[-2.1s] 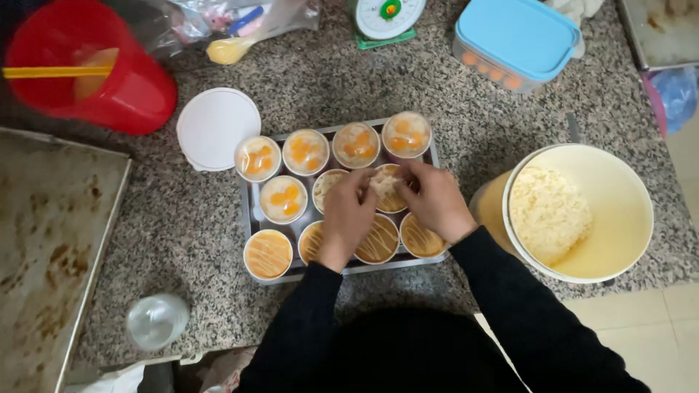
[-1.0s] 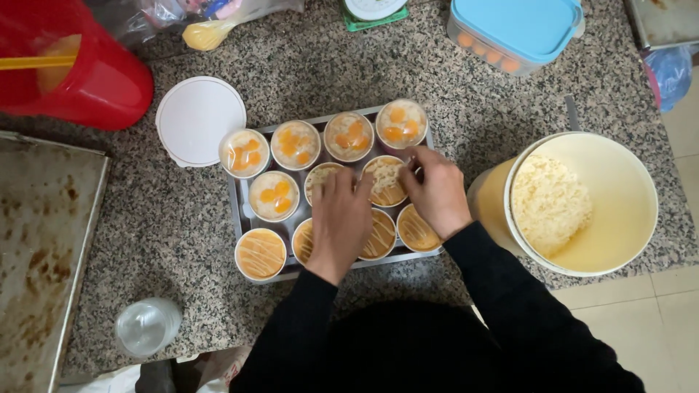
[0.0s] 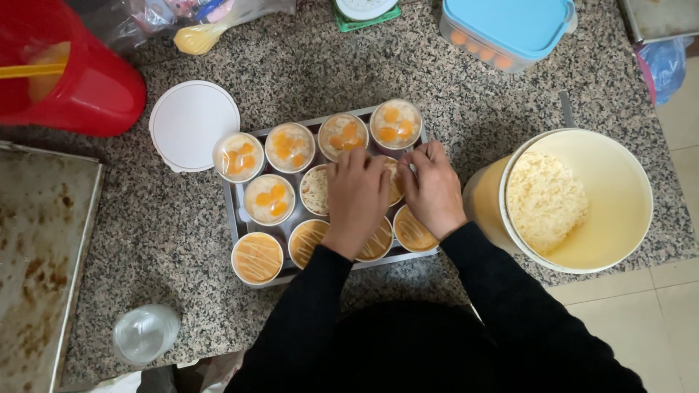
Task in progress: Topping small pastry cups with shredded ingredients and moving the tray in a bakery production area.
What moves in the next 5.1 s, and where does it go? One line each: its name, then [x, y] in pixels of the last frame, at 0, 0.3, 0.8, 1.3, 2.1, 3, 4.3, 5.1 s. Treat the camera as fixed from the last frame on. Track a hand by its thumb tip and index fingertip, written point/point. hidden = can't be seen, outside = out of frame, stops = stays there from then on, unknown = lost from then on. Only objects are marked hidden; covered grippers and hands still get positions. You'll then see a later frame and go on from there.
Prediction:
left hand: [388, 175]/[383, 166] [386, 168]/[379, 166] [380, 180]/[385, 168] [368, 185]/[372, 170] [369, 190]/[377, 177] [390, 204]/[400, 186] [385, 202]/[388, 166] [375, 217]/[382, 205]
right hand: [401, 166]/[406, 167] [404, 170]/[410, 171] [405, 170]/[402, 166] [399, 176]/[398, 170] [397, 178]/[389, 165] [540, 183]/[533, 168] [395, 192]/[392, 175] [396, 191]/[392, 186]

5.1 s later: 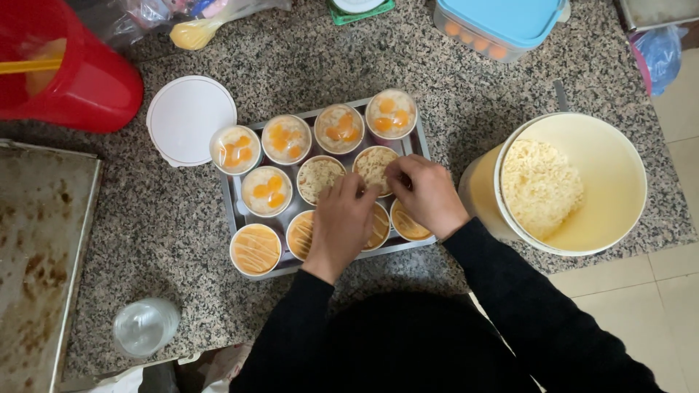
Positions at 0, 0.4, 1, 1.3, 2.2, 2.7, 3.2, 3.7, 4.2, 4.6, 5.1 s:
clump of pale shredded floss: hidden hidden hidden hidden hidden hidden [549, 166] [451, 164] [408, 162] hidden hidden
left hand: [371, 205]/[377, 193] [362, 208]/[368, 190] [378, 209]/[385, 187] [369, 207]/[376, 186] [395, 204]/[404, 189] [403, 204]/[403, 192] [401, 205]/[402, 195] [372, 189]/[377, 177] [365, 194]/[369, 184] [369, 197]/[375, 185] [356, 201]/[362, 181]
right hand: [391, 179]/[387, 174] [392, 179]/[389, 173] [406, 169]/[396, 165] [417, 167]/[405, 161] [554, 165]/[551, 164] [543, 181]/[541, 181] [556, 166]/[555, 163] [457, 162]/[455, 155] [409, 172]/[404, 157] [399, 182]/[394, 177] [409, 179]/[403, 168]

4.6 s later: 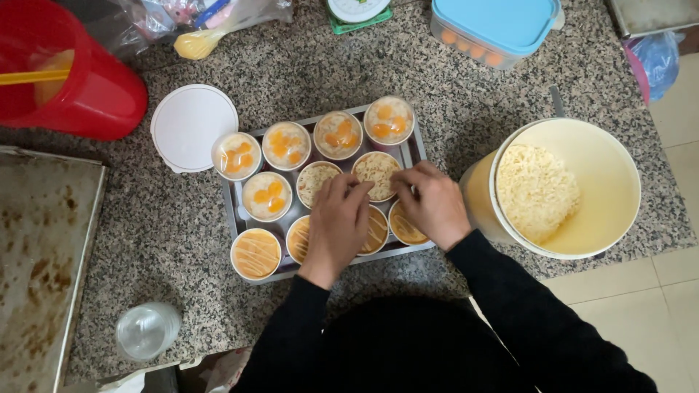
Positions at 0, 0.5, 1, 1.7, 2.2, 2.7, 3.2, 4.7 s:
clump of pale shredded floss: hidden hidden hidden hidden hidden [604, 187] [452, 220] [215, 263]
left hand: [366, 200]/[372, 189] [355, 204]/[360, 185] [351, 209]/[353, 180] [369, 221]/[371, 201] [403, 271]/[404, 246] [425, 287]/[421, 262] [347, 276]/[348, 252] [226, 256]/[232, 259]
right hand: [396, 185]/[392, 181] [406, 183]/[400, 172] [412, 187]/[401, 175] [540, 172]/[534, 164] [530, 187]/[522, 192] [593, 159]/[589, 155] [468, 186]/[459, 174] [260, 246]/[265, 236]

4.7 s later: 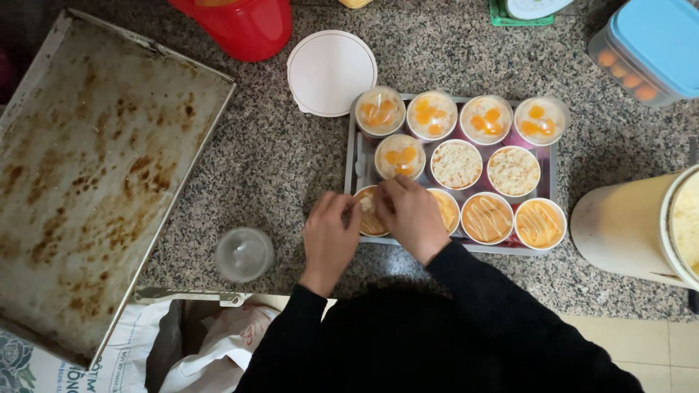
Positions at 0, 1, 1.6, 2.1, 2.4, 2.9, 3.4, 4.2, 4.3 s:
clump of pale shredded floss: [366, 202] [369, 201] [381, 201] hidden hidden hidden [427, 210] stops
left hand: [355, 201]/[356, 206] [354, 201]/[354, 202] [370, 210]/[376, 197] [377, 209]/[387, 201] [386, 218]/[390, 212] [380, 221]/[384, 200] [564, 221]/[582, 202] [552, 233]/[554, 223] [531, 230]/[535, 217]
right hand: [377, 203]/[382, 194] [381, 199]/[381, 189] [391, 204]/[393, 197] [397, 208]/[395, 204] [423, 198]/[418, 197] [574, 211]/[561, 209] outside outside outside

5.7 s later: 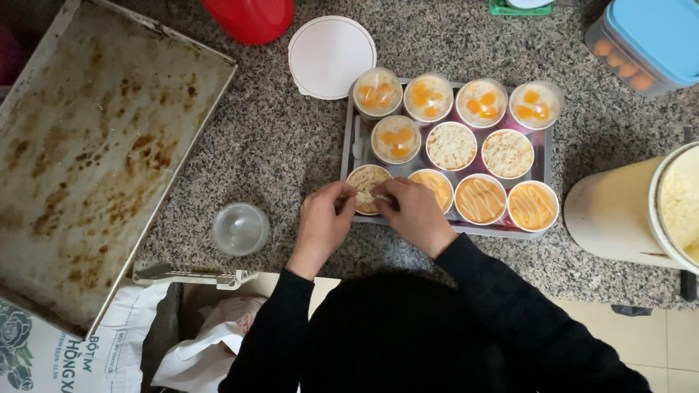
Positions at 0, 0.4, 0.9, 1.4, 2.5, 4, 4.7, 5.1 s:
left hand: [353, 198]/[355, 192] [344, 206]/[354, 197] [347, 217]/[356, 198] [356, 200]/[356, 205] [372, 218]/[373, 211] [394, 229]/[405, 215] [551, 216]/[567, 207] [536, 214]/[549, 202]
right hand: [376, 203]/[377, 194] [377, 205]/[373, 193] [378, 204]/[377, 194] [382, 200]/[380, 191] [391, 194]/[389, 186] [492, 189]/[493, 183] [672, 225]/[667, 228] outside

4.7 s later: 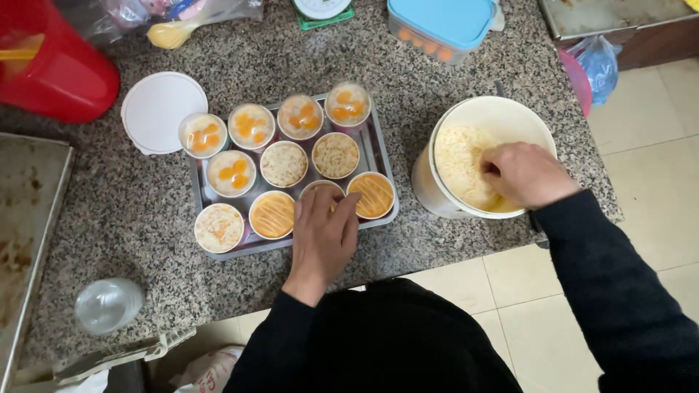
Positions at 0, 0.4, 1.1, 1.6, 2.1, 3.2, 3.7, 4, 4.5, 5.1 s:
clump of pale shredded floss: hidden [480, 136] [268, 203] [221, 227] hidden hidden hidden hidden hidden hidden
left hand: [349, 210]/[358, 197] [338, 211]/[343, 197] [206, 244]/[209, 237] [183, 265]/[185, 256] [219, 250]/[214, 226] [242, 244]/[241, 231] [379, 205]/[383, 186] [475, 211]/[462, 185] [465, 193]/[462, 162] [300, 213]/[296, 191]
right hand: [486, 176]/[487, 179] [489, 132]/[490, 131] [273, 202]/[272, 193] [226, 222]/[224, 216] [242, 216]/[243, 208] [361, 175]/[353, 173] [467, 164]/[460, 139] [465, 156]/[461, 153] [497, 127]/[494, 121] [324, 173]/[315, 162]

